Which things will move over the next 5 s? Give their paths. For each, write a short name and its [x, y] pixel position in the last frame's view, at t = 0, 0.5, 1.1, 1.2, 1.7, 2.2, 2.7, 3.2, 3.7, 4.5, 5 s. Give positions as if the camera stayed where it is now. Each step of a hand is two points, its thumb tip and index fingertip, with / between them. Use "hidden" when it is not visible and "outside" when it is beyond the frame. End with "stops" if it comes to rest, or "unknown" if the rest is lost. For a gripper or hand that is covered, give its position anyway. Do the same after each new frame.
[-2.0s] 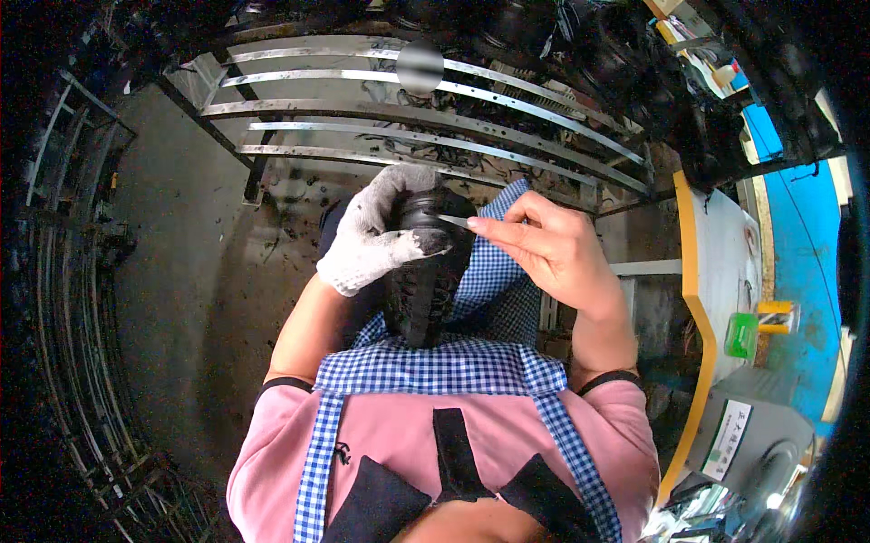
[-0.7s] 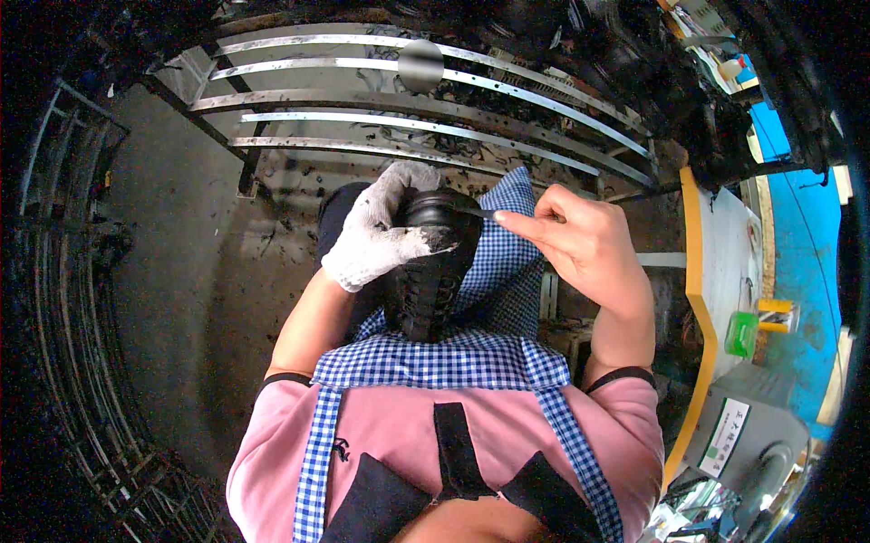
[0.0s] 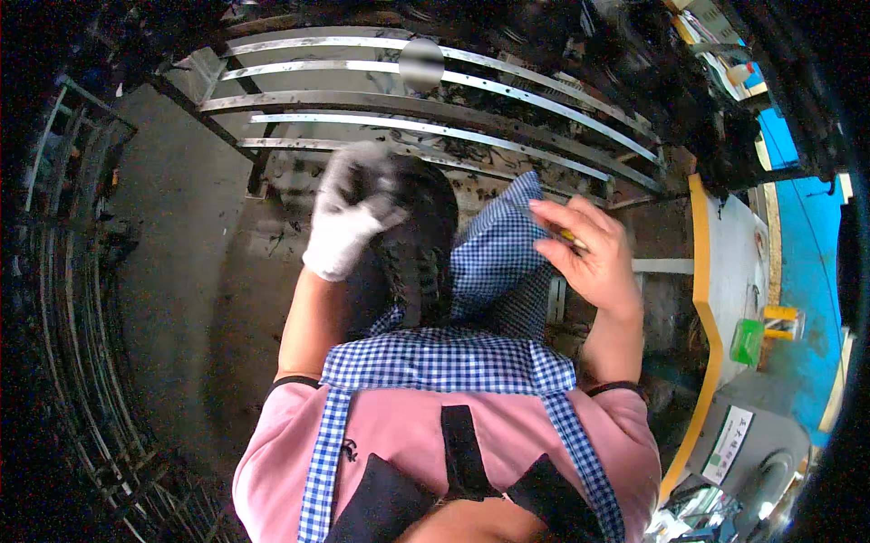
black lace-up shoe: [412, 238] [419, 220] [436, 226] [436, 228] [467, 195] [472, 215] [497, 212] hidden hidden hidden hidden
small yellow-handled knife: [564, 235] [565, 256] [565, 277] [565, 279] [583, 237] hidden hidden hidden hidden hidden hidden
left hand: [391, 205]/[381, 157] [301, 149]/[344, 129] [318, 171]/[331, 130] [316, 172]/[332, 131] [328, 143]/[371, 135] [363, 214]/[368, 125] [335, 164]/[369, 133] [399, 179]/[413, 175] [403, 184]/[417, 175] [403, 188]/[418, 179] [414, 186]/[426, 180]
right hand: [536, 250]/[532, 212] [498, 295]/[512, 244] [512, 297]/[544, 233] [510, 300]/[541, 235] [547, 264]/[552, 224] [536, 278]/[562, 222] [570, 293]/[592, 218] unknown

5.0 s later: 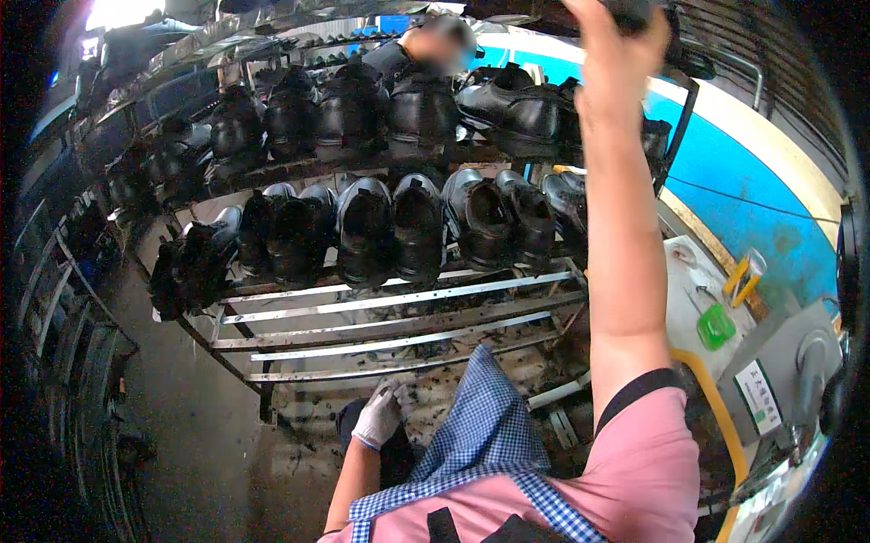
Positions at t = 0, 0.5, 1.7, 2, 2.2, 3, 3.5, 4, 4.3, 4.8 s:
black lace-up shoe: [631, 14] [448, 361] [423, 432] [429, 438] [434, 441] [449, 470] [448, 461] [405, 431] [412, 430] [428, 425]
small yellow-handled knife: hidden [568, 355] [462, 383] [465, 398] [463, 407] [471, 445] [483, 411] hidden hidden hidden
left hand: [391, 389]/[399, 382] [345, 383]/[366, 361] [427, 412]/[414, 376] [440, 419]/[427, 383] [441, 423]/[434, 389] [471, 444]/[464, 412] [465, 445]/[459, 412] [312, 397]/[338, 378] [321, 400]/[347, 382] [335, 408]/[338, 390]
right hand: [593, 1]/outside [531, 378]/[536, 332] [453, 394]/[441, 383] [452, 395]/[444, 387] [457, 399]/[452, 393] [481, 424]/[479, 420] [493, 411]/[488, 405] [492, 452]/[488, 407] [492, 466]/[478, 426] [496, 460]/[495, 403]

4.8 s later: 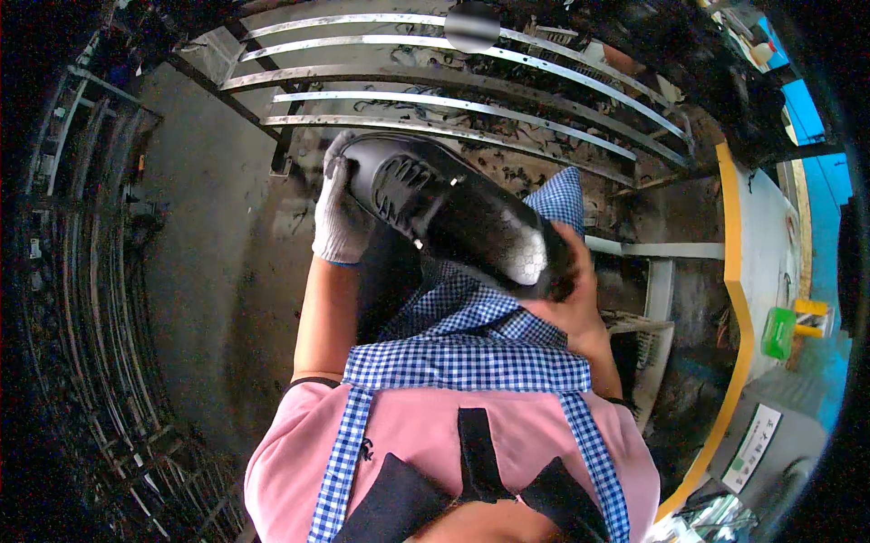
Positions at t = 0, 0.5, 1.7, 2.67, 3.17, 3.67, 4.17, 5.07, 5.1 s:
black lace-up shoe: [455, 217] [476, 197] [510, 168] [513, 165] [519, 190] [486, 208] [477, 204] [482, 188] [480, 186]
small yellow-handled knife: hidden [599, 225] hidden hidden hidden hidden [521, 253] [539, 192] [538, 192]
left hand: [334, 161]/[349, 137] [345, 153]/[369, 145] [421, 175]/[427, 166] [423, 211]/[429, 182] [443, 199]/[442, 165] [477, 228]/[486, 193] [484, 227]/[490, 194] [475, 227]/[484, 190] [472, 223]/[480, 189]
right hand: [520, 305]/[553, 226] [571, 240]/[554, 235] [573, 239]/[550, 234] [564, 233]/[552, 217] [525, 239]/[580, 179] [518, 245]/[534, 204] [522, 230]/[528, 221] [526, 198]/[543, 189] [526, 204]/[540, 189]

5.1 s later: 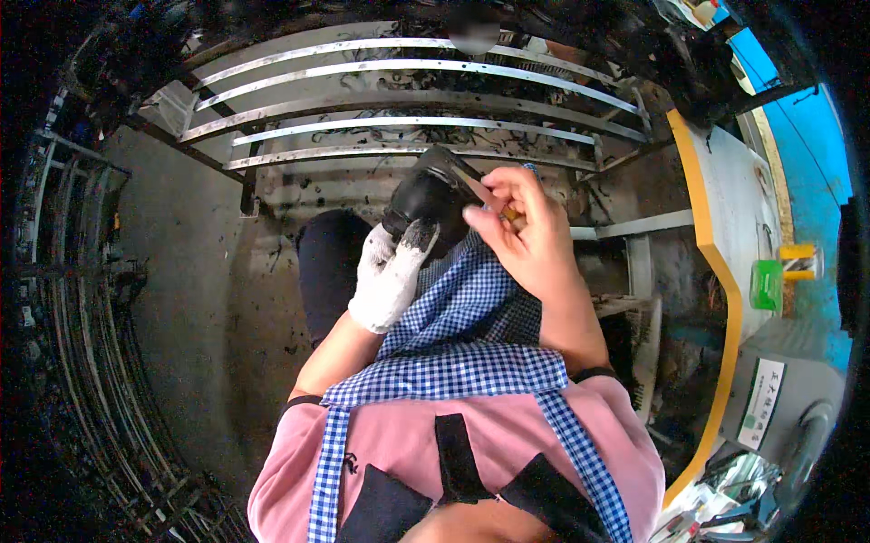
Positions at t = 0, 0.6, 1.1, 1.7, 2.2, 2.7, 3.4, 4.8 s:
small yellow-handled knife: [487, 197] [455, 193] [463, 192] [477, 197] [477, 206] [472, 198] [495, 192] hidden
left hand: [427, 238]/[430, 203] [423, 230]/[423, 202] [428, 232]/[429, 205] [425, 229]/[428, 201] [426, 230]/[431, 205] [427, 231]/[432, 202] [438, 239]/[444, 204] [388, 188]/[397, 179]
right hand: [477, 210]/[488, 193] [483, 232]/[463, 200] [495, 230]/[472, 200] [497, 233]/[489, 194] [506, 246]/[486, 214] [499, 235]/[484, 206] [503, 223]/[504, 189] unknown

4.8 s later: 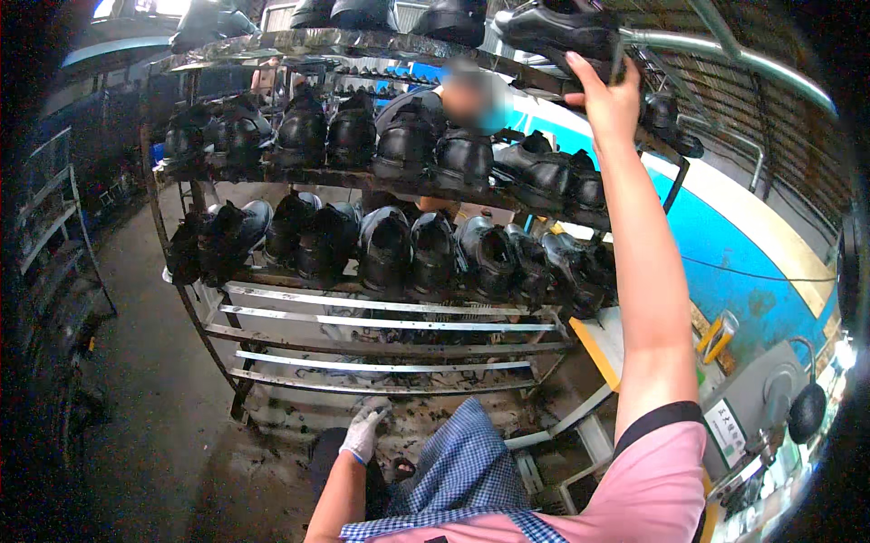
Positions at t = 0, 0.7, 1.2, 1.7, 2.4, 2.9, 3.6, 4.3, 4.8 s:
black lace-up shoe: [451, 22] [456, 29] [512, 58] [447, 387] [440, 434] [441, 436] [421, 430] [423, 425] [422, 423]
small yellow-handled knife: [618, 61] hidden hidden hidden [474, 428] [499, 423] [465, 428] [470, 422] [468, 418]
left hand: [380, 413]/[386, 407] [386, 418]/[392, 408] [387, 414]/[392, 407] [340, 402]/[333, 386] [453, 443]/[453, 434] [447, 446]/[444, 433] [425, 455]/[431, 434] [448, 438]/[441, 429] [446, 438]/[442, 428]
right hand: [574, 60]/[598, 57] [440, 20]/[518, 5] [538, 55]/[540, 42] [491, 388]/[490, 344] [469, 434]/[467, 421] [480, 427]/[482, 418] [480, 448]/[473, 429] [485, 448]/[478, 426] [483, 447]/[477, 423]

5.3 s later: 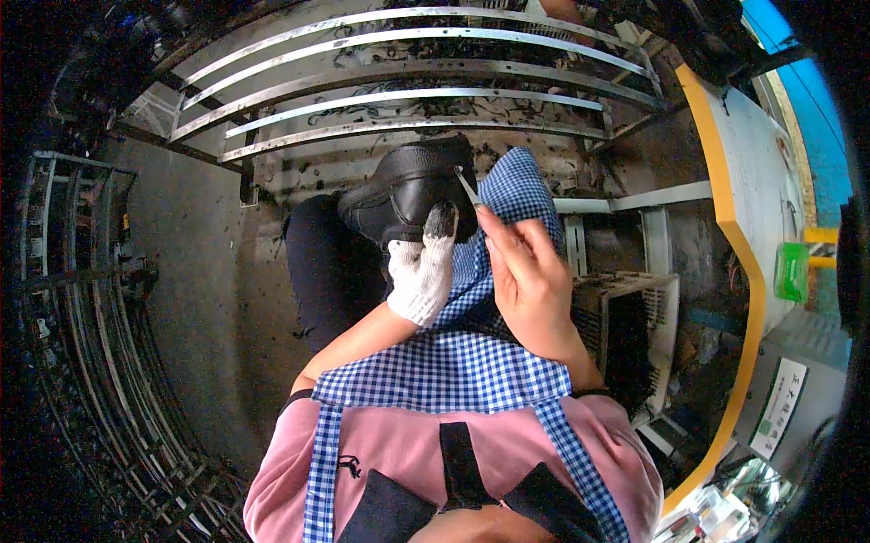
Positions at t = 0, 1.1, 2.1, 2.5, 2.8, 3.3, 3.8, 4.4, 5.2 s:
black lace-up shoe: [412, 190] [428, 184] [413, 273] [390, 241] [382, 228] [388, 227] [424, 207] [382, 270] [394, 272]
small yellow-handled knife: [473, 197] hidden [459, 215] [542, 226] hidden hidden hidden [425, 219] [424, 222]
left hand: [441, 223]/[440, 205] [478, 282]/[489, 252] [419, 257]/[404, 181] [350, 197]/[337, 157] [258, 179]/[302, 151] [287, 191]/[305, 166] [293, 180]/[313, 159] [314, 211]/[320, 167] [317, 214]/[332, 175]
right hand: [493, 254]/[483, 210] [502, 250]/[490, 227] [504, 235]/[478, 205] [504, 240]/[504, 187] [478, 301]/[489, 229] [481, 299]/[492, 229] [508, 277]/[511, 214] [461, 245]/[441, 223] unknown

